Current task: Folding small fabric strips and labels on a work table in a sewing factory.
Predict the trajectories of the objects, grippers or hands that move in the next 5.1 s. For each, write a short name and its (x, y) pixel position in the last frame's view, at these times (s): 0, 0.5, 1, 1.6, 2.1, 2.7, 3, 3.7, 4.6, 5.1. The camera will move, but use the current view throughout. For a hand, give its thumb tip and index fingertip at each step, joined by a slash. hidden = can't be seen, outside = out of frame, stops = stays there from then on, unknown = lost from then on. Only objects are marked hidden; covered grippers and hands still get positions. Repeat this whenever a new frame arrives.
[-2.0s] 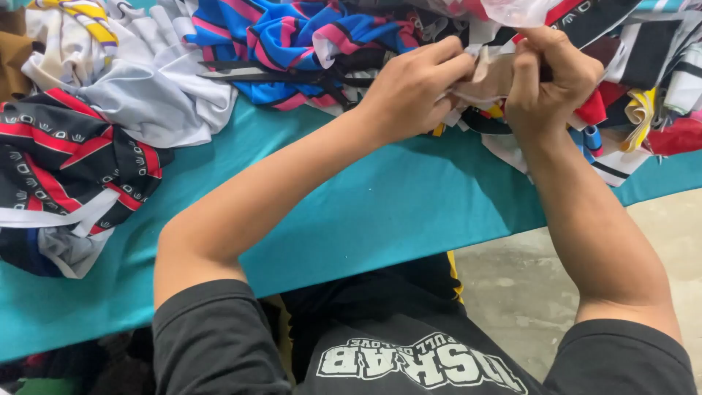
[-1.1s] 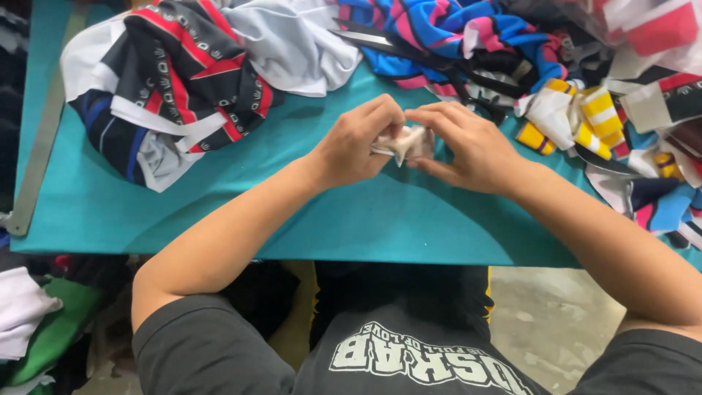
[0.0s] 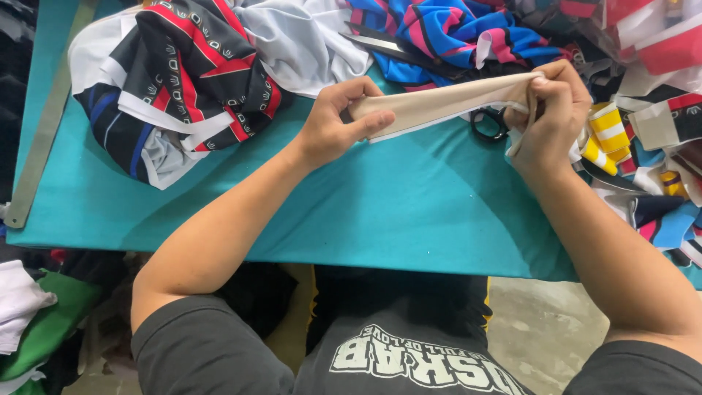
beige fabric strip with white edges: (455, 101) (462, 98) (415, 134) (402, 168) (389, 164) (394, 160) (430, 118) (408, 136) (383, 117) (388, 96)
left hand: (391, 117)/(376, 117) (390, 114)/(383, 104) (389, 121)/(378, 131) (393, 151)/(417, 141) (389, 146)/(401, 135) (386, 140)/(390, 129) (391, 119)/(405, 95) (382, 118)/(397, 111) (364, 87)/(392, 72) (336, 62)/(362, 40)
right hand: (540, 81)/(533, 87) (515, 97)/(494, 96) (478, 102)/(469, 87) (425, 189)/(420, 171) (414, 185)/(401, 191) (413, 188)/(393, 159) (437, 137)/(426, 130) (416, 154)/(401, 142) (397, 152)/(386, 156) (436, 132)/(426, 142)

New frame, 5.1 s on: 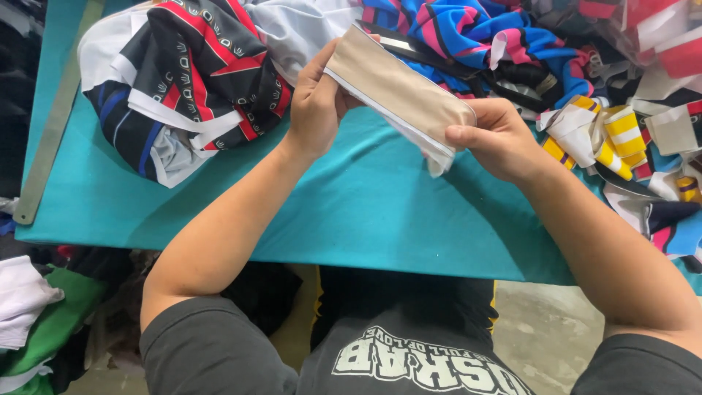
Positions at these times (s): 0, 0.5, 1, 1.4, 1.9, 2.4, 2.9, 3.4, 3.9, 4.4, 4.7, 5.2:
beige fabric strip with white edges: (400, 97) (430, 134) (413, 143) (417, 146) (424, 139) (421, 136) (408, 134) (394, 129) (421, 119) (430, 124) (427, 129) (417, 128)
left hand: (348, 62)/(375, 39) (403, 138)/(414, 92) (357, 139)/(380, 125) (431, 161)/(433, 137) (415, 133)/(420, 126) (424, 140)/(419, 126) (410, 110)/(413, 114) (384, 88)/(376, 93) (401, 102)/(398, 115) (421, 123)/(429, 131) (420, 128)/(421, 133) (417, 129)/(406, 133)
right hand: (449, 134)/(439, 144) (432, 137)/(445, 142) (444, 152)/(446, 157) (435, 147)/(436, 149) (438, 147)/(420, 130) (441, 123)/(440, 100) (411, 146)/(426, 141) (436, 118)/(449, 105) (464, 94)/(484, 97) (432, 120)/(435, 121) (429, 123)/(429, 124) (416, 138)/(416, 130)

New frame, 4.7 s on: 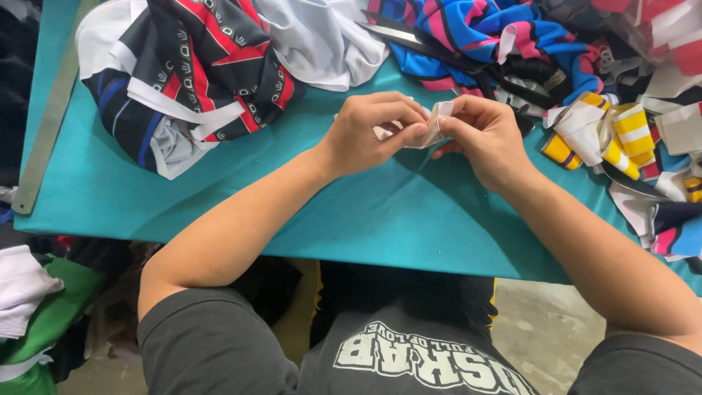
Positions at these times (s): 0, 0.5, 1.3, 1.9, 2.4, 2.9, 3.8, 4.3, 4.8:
beige fabric strip with white edges: (431, 125) (421, 124) (410, 137) (427, 114) (418, 122) (416, 126) (412, 128) (429, 106) (396, 89)
left hand: (424, 124)/(425, 129) (421, 125)/(410, 129) (422, 126)/(421, 124) (434, 131)/(429, 119) (435, 140)/(416, 126) (429, 134)/(422, 141) (422, 126)/(416, 122) (429, 46)/(412, 47) (335, 28)/(334, 29)
right hand: (434, 118)/(434, 120) (420, 134)/(420, 126) (418, 143)/(417, 147) (432, 122)/(433, 128) (426, 132)/(428, 135) (404, 151)/(420, 99) (419, 133)/(423, 121) (450, 145)/(437, 123) (469, 137)/(449, 137)

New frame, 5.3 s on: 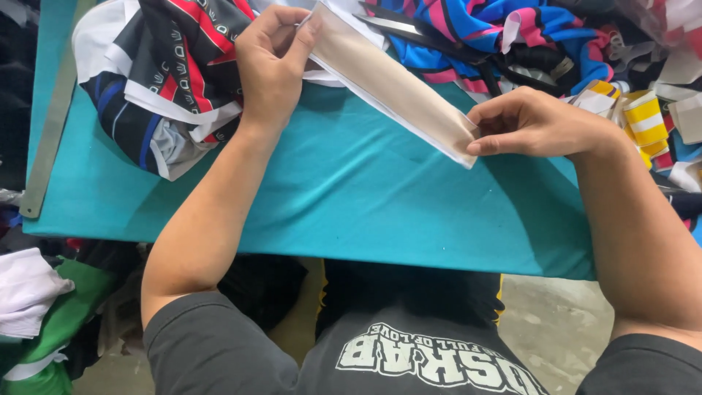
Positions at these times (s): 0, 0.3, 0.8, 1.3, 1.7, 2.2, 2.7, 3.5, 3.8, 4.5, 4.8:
beige fabric strip with white edges: (393, 88) (399, 83) (404, 66) (412, 67) (420, 60) (436, 89) (443, 103) (386, 111) (366, 120) (388, 111) (384, 111)
left hand: (316, 22)/(316, 24) (318, 29)/(321, 29) (312, 24)/(314, 23) (318, 28)/(320, 32) (321, 33)/(323, 38) (356, 86)/(348, 88) (362, 107)/(351, 113) (352, 113)/(343, 109) (355, 103)/(340, 98) (357, 119)/(367, 111) (359, 115)/(374, 85)
right hand: (474, 152)/(454, 148) (491, 125)/(471, 132) (487, 101)/(486, 107) (494, 95)/(495, 77) (508, 67)/(514, 57) (509, 64)/(517, 69) (517, 80)/(526, 84) (401, 92)/(406, 95) (355, 92)/(364, 104) (430, 98)/(442, 114) (417, 102)/(424, 102)

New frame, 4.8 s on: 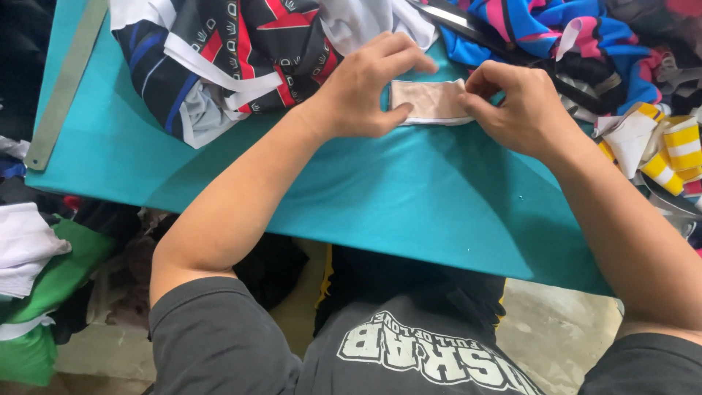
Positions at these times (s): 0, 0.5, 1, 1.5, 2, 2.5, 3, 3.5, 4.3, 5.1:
beige fabric strip with white edges: (431, 102) (448, 128) (447, 121) (449, 116) (449, 118) (450, 117) (422, 129) (426, 133) (444, 117) (447, 119)
left hand: (406, 103)/(432, 73) (435, 144)/(434, 137) (421, 134)/(433, 113) (416, 129)/(418, 132) (414, 135)/(420, 141) (420, 136)/(418, 135) (409, 93)/(419, 89) (416, 125)/(437, 99) (434, 122)/(434, 118) (443, 118)/(438, 121)
right hand: (464, 98)/(470, 99) (476, 98)/(482, 100) (477, 91)/(483, 98) (479, 86)/(483, 96) (485, 91)/(483, 89) (478, 87)/(483, 85) (432, 135)/(428, 132) (438, 126)/(448, 119) (456, 106)/(453, 103) (454, 107)/(447, 102)

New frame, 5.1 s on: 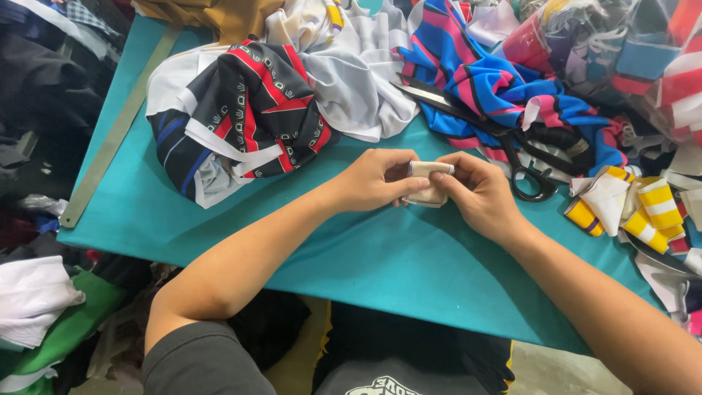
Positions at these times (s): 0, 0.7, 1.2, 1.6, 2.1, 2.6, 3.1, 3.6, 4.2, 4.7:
beige fabric strip with white edges: (427, 183) (428, 184) (429, 183) (430, 179) (427, 177) (446, 159) (465, 158) (471, 177) (512, 186) (538, 175)
left hand: (423, 184)/(419, 185) (419, 181)/(421, 182) (420, 178)/(424, 182) (422, 177)/(427, 172) (411, 159)/(419, 167) (425, 168)/(426, 150) (468, 170)/(470, 152) (462, 165)/(483, 159) (504, 175)/(524, 169) (548, 172)/(557, 162)
right hand: (432, 173)/(427, 169) (439, 175)/(432, 167) (436, 177)/(428, 166) (440, 174)/(432, 164) (447, 177)/(431, 168) (451, 163)/(460, 152) (487, 155)/(481, 153) (529, 189)/(531, 168) (528, 193)/(535, 174) (542, 179)/(549, 167)

